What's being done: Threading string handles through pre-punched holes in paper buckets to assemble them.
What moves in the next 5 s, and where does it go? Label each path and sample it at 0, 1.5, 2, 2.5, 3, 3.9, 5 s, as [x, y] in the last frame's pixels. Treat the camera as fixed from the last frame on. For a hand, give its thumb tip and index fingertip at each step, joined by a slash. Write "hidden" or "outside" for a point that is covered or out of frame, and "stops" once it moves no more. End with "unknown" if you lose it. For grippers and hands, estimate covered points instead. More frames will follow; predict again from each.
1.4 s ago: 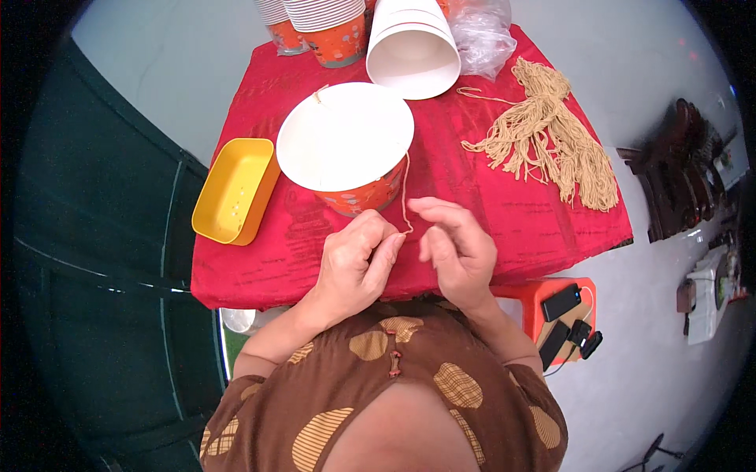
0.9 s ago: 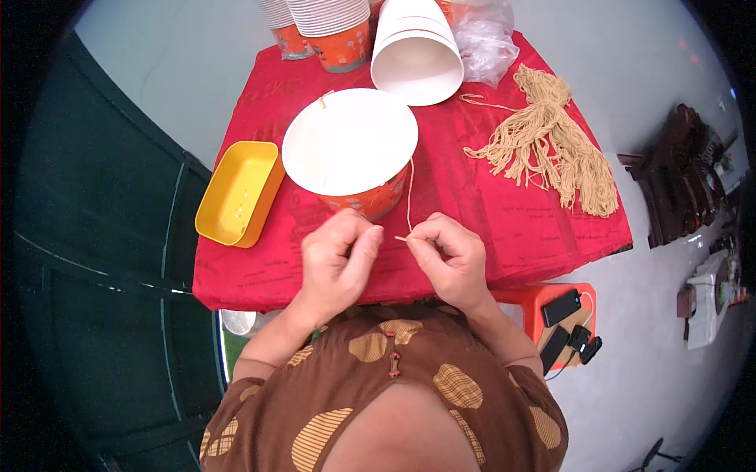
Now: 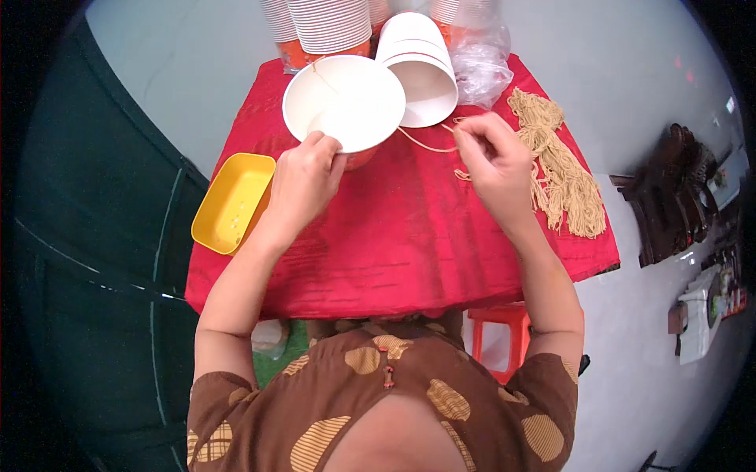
orange Halloween paper bucket: [344, 110] [365, 147] [360, 147] [356, 146] [346, 133] [359, 150] [360, 153]
tan string handle: [425, 146] [396, 161] [394, 158] [400, 175] [337, 133] [370, 182] [385, 200]
left hand: [343, 154]/[333, 153] [348, 127]/[351, 124] [380, 157]/[391, 154] [383, 168]/[382, 174] [372, 170]/[369, 174] [387, 184]/[385, 189] [390, 188]/[386, 193]
right hand: [460, 136]/[462, 135] [407, 172]/[412, 175] [403, 166]/[406, 167] [409, 156]/[411, 184] [397, 157]/[408, 181] [413, 186]/[428, 192] [405, 178]/[407, 192]

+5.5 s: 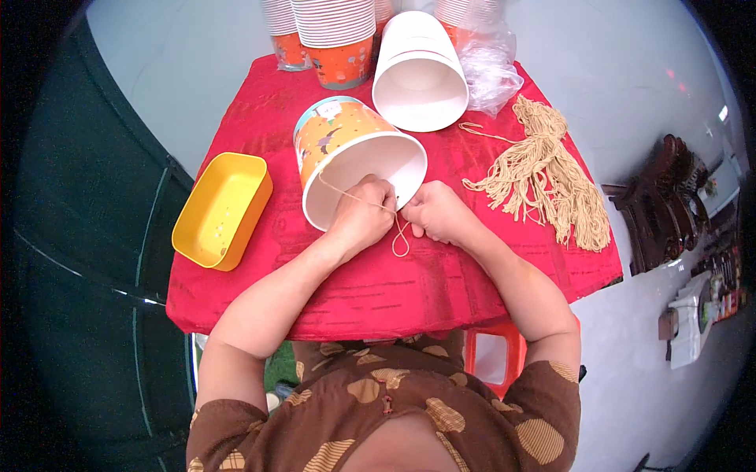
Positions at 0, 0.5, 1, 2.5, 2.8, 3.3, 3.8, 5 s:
tan string handle: [383, 209] [366, 206] [385, 202] [380, 211] [385, 223] stops
right hand: [409, 215]/[412, 225] [408, 205]/[414, 204] [412, 206]/[411, 202] [406, 210]/[408, 216] [420, 186]/[418, 186] [406, 200]/[403, 190] [413, 194]/[412, 189] [405, 196]/[404, 197]

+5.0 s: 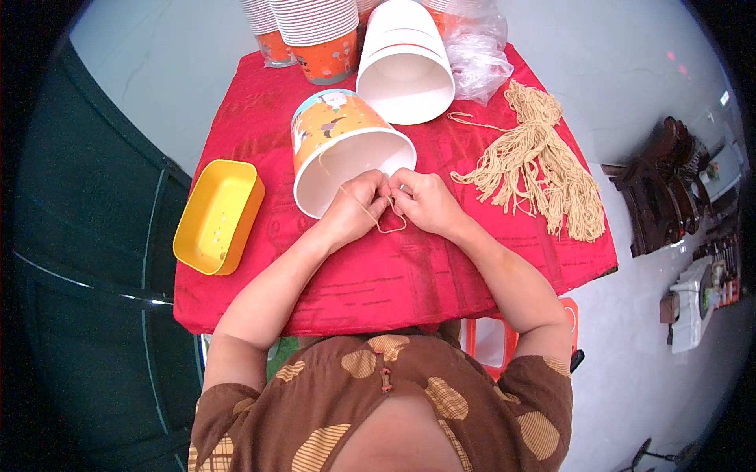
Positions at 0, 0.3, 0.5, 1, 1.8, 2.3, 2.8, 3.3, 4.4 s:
tan string handle: [373, 218] [366, 218] [365, 218] [362, 218] [359, 225] [359, 227] [364, 230] [364, 231] [353, 225]

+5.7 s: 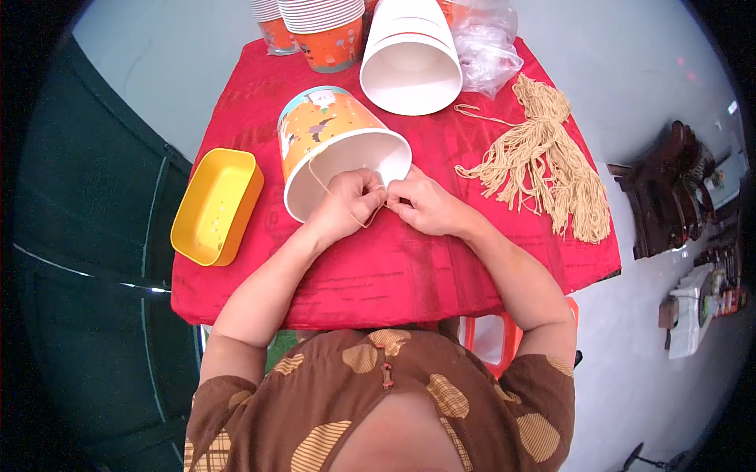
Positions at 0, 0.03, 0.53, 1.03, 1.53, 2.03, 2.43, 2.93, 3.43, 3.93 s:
tan string handle: [353, 217] [354, 217] [355, 216] [360, 218] [370, 206] [370, 207] [372, 211] [369, 201] [362, 205] [361, 201]
right hand: [396, 205]/[398, 205] [396, 205]/[398, 205] [408, 180]/[408, 177] [394, 188]/[387, 172] [406, 209]/[402, 198] [400, 207]/[402, 204] [398, 203]/[398, 204] [405, 199]/[409, 201] [395, 196]/[396, 182] [394, 198]/[394, 181]

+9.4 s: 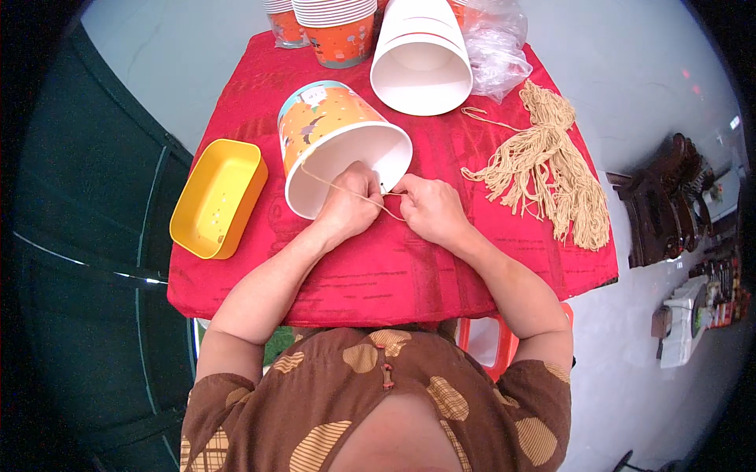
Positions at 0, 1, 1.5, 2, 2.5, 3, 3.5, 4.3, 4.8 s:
orange Halloween paper bucket: [341, 145] [344, 145] [404, 92] [378, 118] [367, 113] [368, 118] [347, 107] [380, 127] [374, 126]
tan string handle: [370, 202] [371, 200] [408, 176] [398, 190] [398, 195] [395, 189] [390, 201] [371, 219] [443, 161]
left hand: [373, 192]/[371, 192] [375, 192]/[373, 192] [360, 192]/[376, 188] [313, 121]/[351, 120] [306, 121]/[338, 112] [303, 116]/[346, 110] [319, 126]/[315, 118] [366, 149]/[330, 126] [322, 133]/[365, 125]
right hand: [408, 196]/[398, 188] [400, 170]/[405, 192] [454, 136]/[443, 155] [443, 141]/[442, 162] [424, 150]/[426, 153] [430, 151]/[433, 155] [417, 162]/[419, 150] [376, 206]/[375, 192] [384, 202]/[384, 182]

